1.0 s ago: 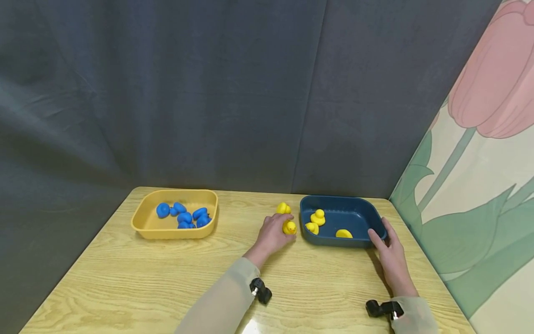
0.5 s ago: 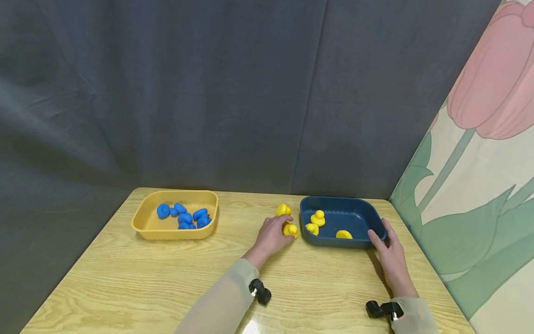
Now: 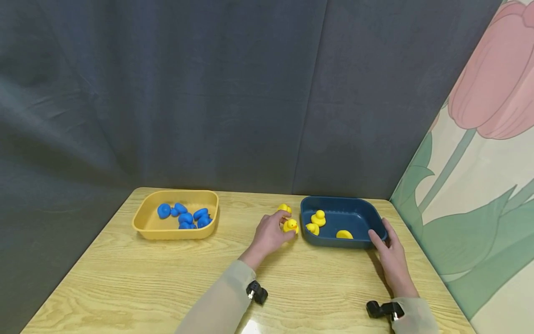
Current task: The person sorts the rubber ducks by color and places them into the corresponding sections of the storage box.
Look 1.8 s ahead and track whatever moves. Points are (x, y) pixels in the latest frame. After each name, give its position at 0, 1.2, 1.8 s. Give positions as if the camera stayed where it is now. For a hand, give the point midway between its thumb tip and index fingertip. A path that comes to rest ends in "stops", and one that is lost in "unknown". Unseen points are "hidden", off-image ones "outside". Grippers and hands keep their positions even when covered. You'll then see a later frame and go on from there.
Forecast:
yellow rubber duck: (290, 226) (310, 211) (319, 213)
left hand: (299, 226) (318, 209) (327, 212)

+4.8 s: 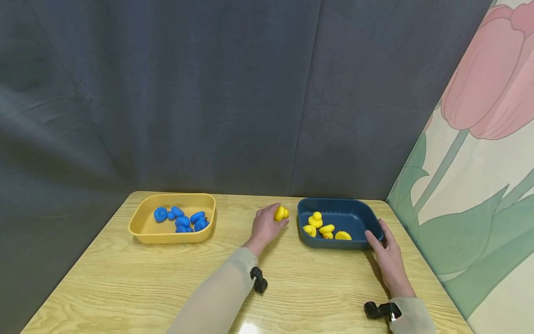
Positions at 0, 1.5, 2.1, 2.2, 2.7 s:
yellow rubber duck: (281, 213) (282, 216) (285, 214) (287, 214) (303, 214)
left hand: (290, 212) (289, 215) (292, 213) (295, 212) (310, 212)

